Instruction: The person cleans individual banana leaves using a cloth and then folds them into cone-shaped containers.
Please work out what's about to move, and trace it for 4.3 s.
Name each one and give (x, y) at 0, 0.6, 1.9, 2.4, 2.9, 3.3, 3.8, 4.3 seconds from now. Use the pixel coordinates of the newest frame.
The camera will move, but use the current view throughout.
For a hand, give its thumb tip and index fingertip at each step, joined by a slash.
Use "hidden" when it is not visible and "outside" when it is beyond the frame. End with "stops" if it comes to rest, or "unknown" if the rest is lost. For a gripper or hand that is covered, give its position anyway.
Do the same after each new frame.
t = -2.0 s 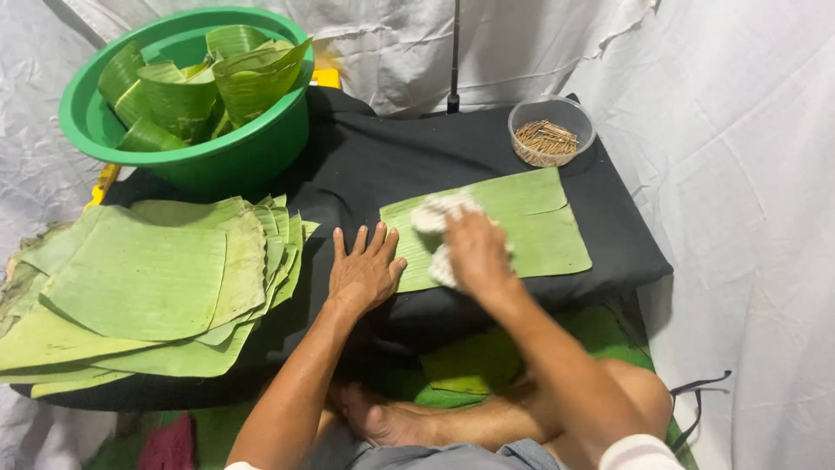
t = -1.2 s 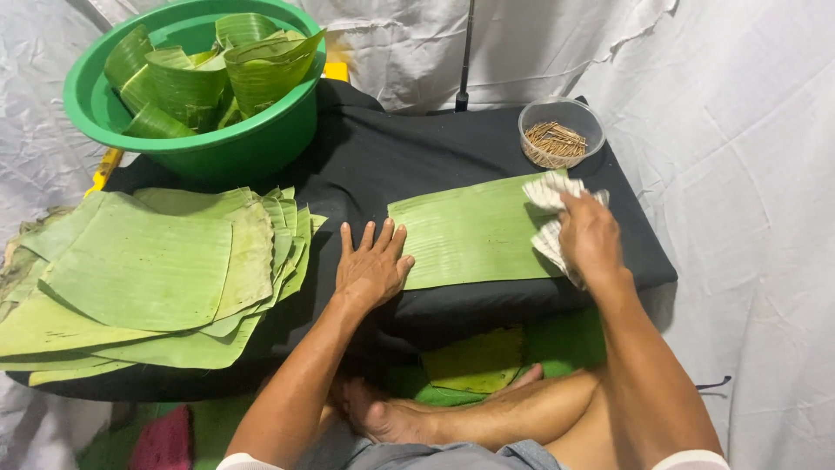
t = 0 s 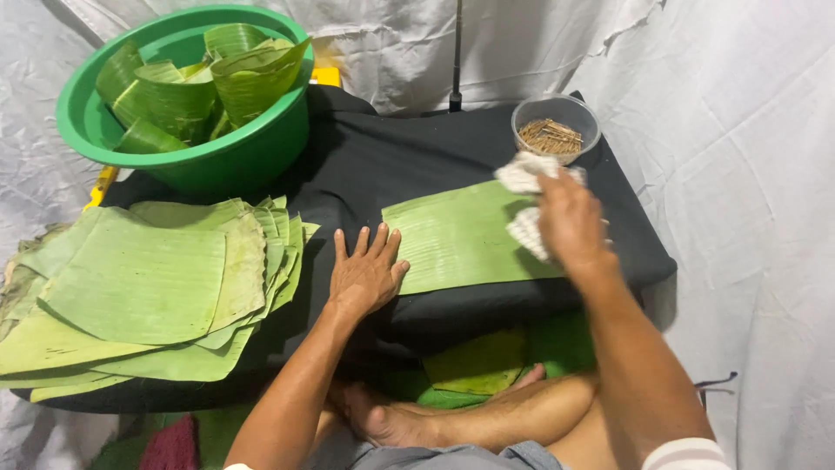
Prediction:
rectangular banana leaf piece: (483, 234) (483, 234) (483, 234) (502, 249) (482, 198) (476, 238) stops
white checkered cloth: (538, 205) (533, 228) (606, 224) (642, 250) (642, 250) (642, 250) (607, 222) (477, 240)
left hand: (403, 263)/(392, 234) (402, 262)/(391, 235) (403, 266)/(392, 238) (385, 228)/(396, 213) (357, 180)/(378, 171) (388, 280)/(395, 274) (390, 270)/(391, 246) (390, 268)/(389, 244)
right hand: (546, 197)/(539, 177) (507, 228)/(511, 209) (594, 212)/(586, 198) (541, 227)/(533, 179) (582, 155)/(557, 149) (578, 263)/(555, 241) (603, 221)/(612, 195) (492, 225)/(484, 207)

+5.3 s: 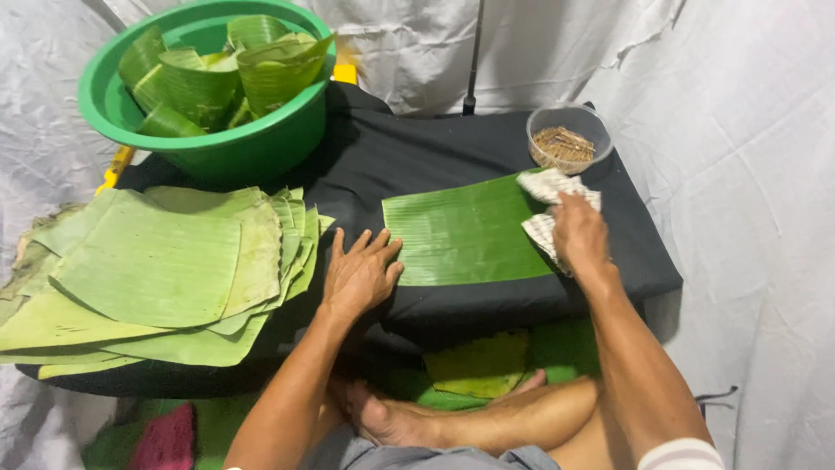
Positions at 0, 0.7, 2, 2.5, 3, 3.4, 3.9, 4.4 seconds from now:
white checkered cloth: (555, 215) (510, 190) (558, 223) (440, 227) (539, 209) (464, 229) (517, 226) (543, 228)
right hand: (559, 208)/(559, 197) (494, 199)/(496, 182) (549, 226)/(551, 208) (418, 245)/(414, 225) (511, 214)/(517, 197) (429, 244)/(433, 221) (476, 234)/(487, 214) (505, 242)/(510, 218)

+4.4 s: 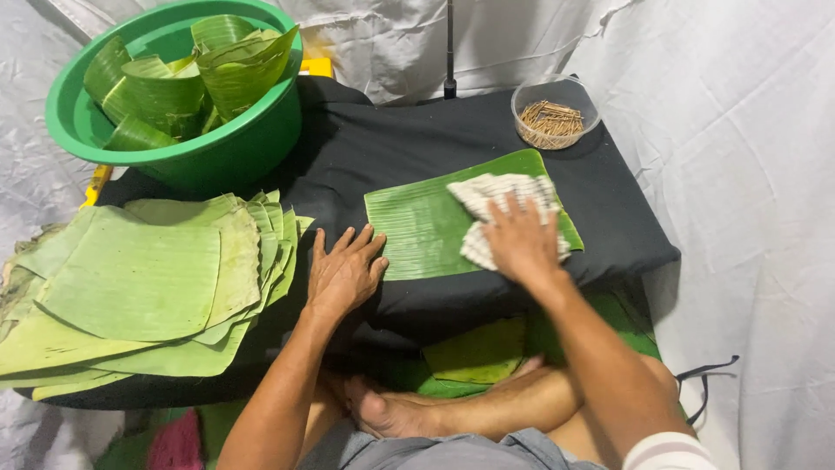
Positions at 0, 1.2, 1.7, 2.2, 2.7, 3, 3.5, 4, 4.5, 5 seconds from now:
rectangular banana leaf piece: (465, 222) (468, 221) (459, 170) (459, 216) (475, 236) (474, 245) (472, 247) (463, 256) (453, 268) (453, 263)
white checkered cloth: (506, 217) (609, 229) stops
left hand: (385, 259)/(382, 234) (378, 209)/(376, 192) (359, 199)/(356, 200) (387, 257)/(403, 250) (388, 268)/(402, 263) (390, 278)/(404, 273) (396, 282)/(407, 274) (438, 253)/(442, 233) (433, 185)/(436, 167) (441, 219)/(456, 215)
right hand: (488, 230)/(492, 205) (529, 175)/(530, 153) (586, 181)/(574, 163) (559, 220)/(564, 196) (552, 202)/(550, 185) (548, 202)/(548, 188) (546, 216)/(542, 205) (535, 229)/(531, 213) (508, 258)/(488, 245) (499, 273)/(478, 256)

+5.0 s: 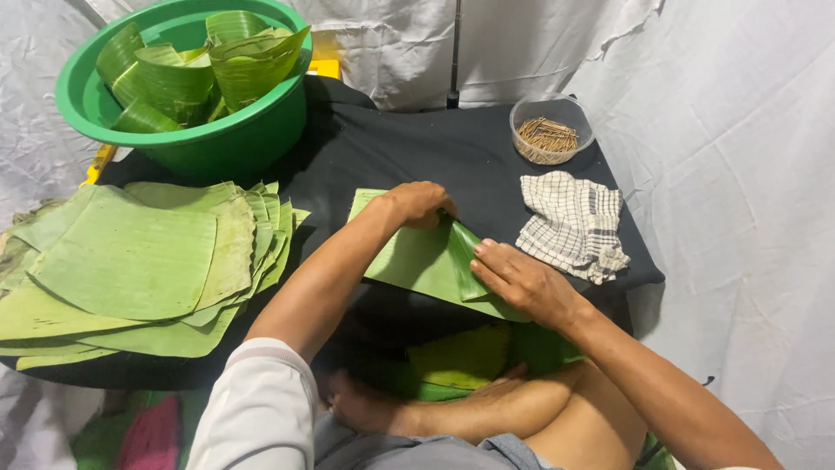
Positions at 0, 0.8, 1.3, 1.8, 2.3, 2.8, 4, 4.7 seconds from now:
rectangular banana leaf piece: (444, 257) (445, 255) (441, 252) (432, 263) (436, 251) (440, 259) (443, 270) (469, 288)
left hand: (438, 221)/(453, 218) (429, 216)/(440, 207) (419, 224)/(456, 207) (409, 233)/(450, 227) (411, 220)/(453, 207) (417, 223)/(458, 214) (412, 251)/(428, 243) (420, 255)/(442, 192)
right hand: (491, 275)/(471, 257) (522, 293)/(513, 259) (553, 228)/(533, 227) (537, 226)/(523, 189) (575, 222)/(549, 229) (504, 240)/(509, 232) (504, 257)/(509, 248) (559, 236)/(563, 231)

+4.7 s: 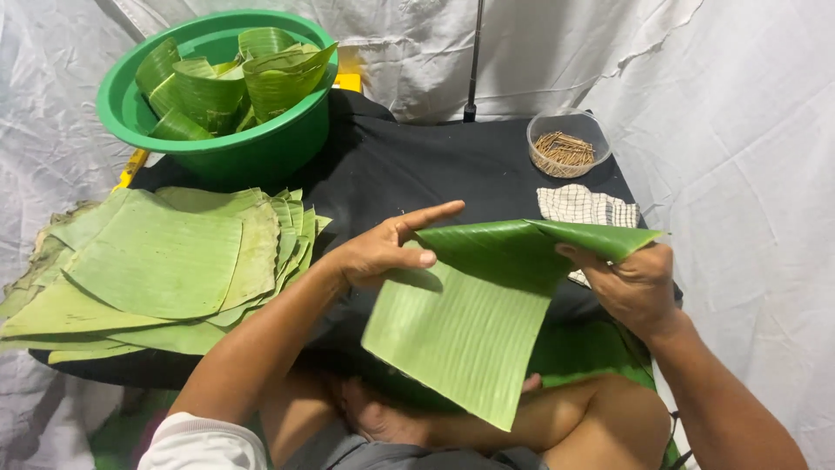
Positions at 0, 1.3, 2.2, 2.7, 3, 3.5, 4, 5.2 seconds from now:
rectangular banana leaf piece: (483, 294) (471, 281) (476, 272) (478, 260) (496, 276) (490, 348) (501, 357) (507, 340)
left hand: (437, 260)/(459, 202) (426, 251)/(435, 220) (442, 270)/(440, 225) (430, 294)/(432, 291) (435, 260)/(425, 261) (454, 301)/(470, 308) (487, 321)/(548, 349) (475, 316)/(484, 299)
right hand: (570, 245)/(575, 240) (518, 241)/(520, 240) (527, 251)/(533, 247) (526, 254)/(533, 253) (521, 280)/(531, 286) (561, 316)/(554, 308) (546, 294)/(537, 279) (564, 233)/(559, 218)

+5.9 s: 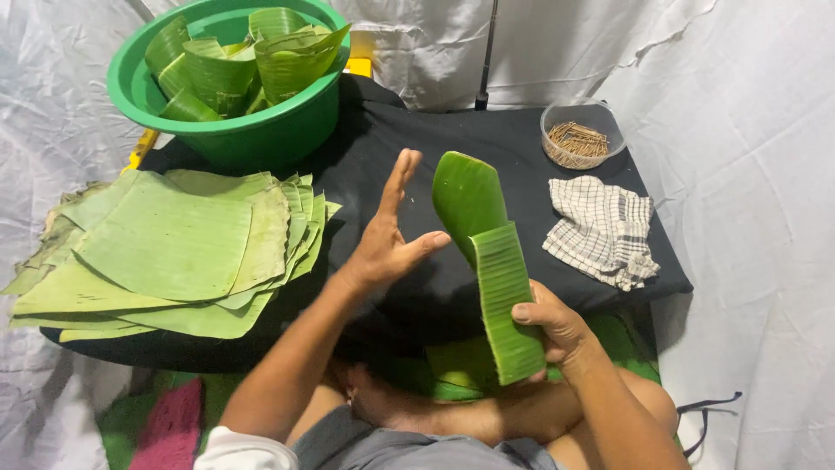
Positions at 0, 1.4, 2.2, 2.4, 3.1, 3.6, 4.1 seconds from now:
rectangular banana leaf piece: (491, 261) (483, 260) (475, 257) (474, 249) (462, 239) (464, 219) (482, 180)
left hand: (451, 236)/(405, 150) (469, 242)/(473, 174) (468, 254)/(473, 188) (474, 261)/(478, 177) (462, 231)/(450, 166) (465, 222)/(457, 156) (482, 184)/(465, 123)
right hand: (517, 312)/(494, 288) (466, 280)/(490, 229) (479, 285)/(472, 255) (478, 277)/(470, 256) (479, 261)/(473, 243) (481, 252)/(478, 234) (562, 166)/(560, 153)

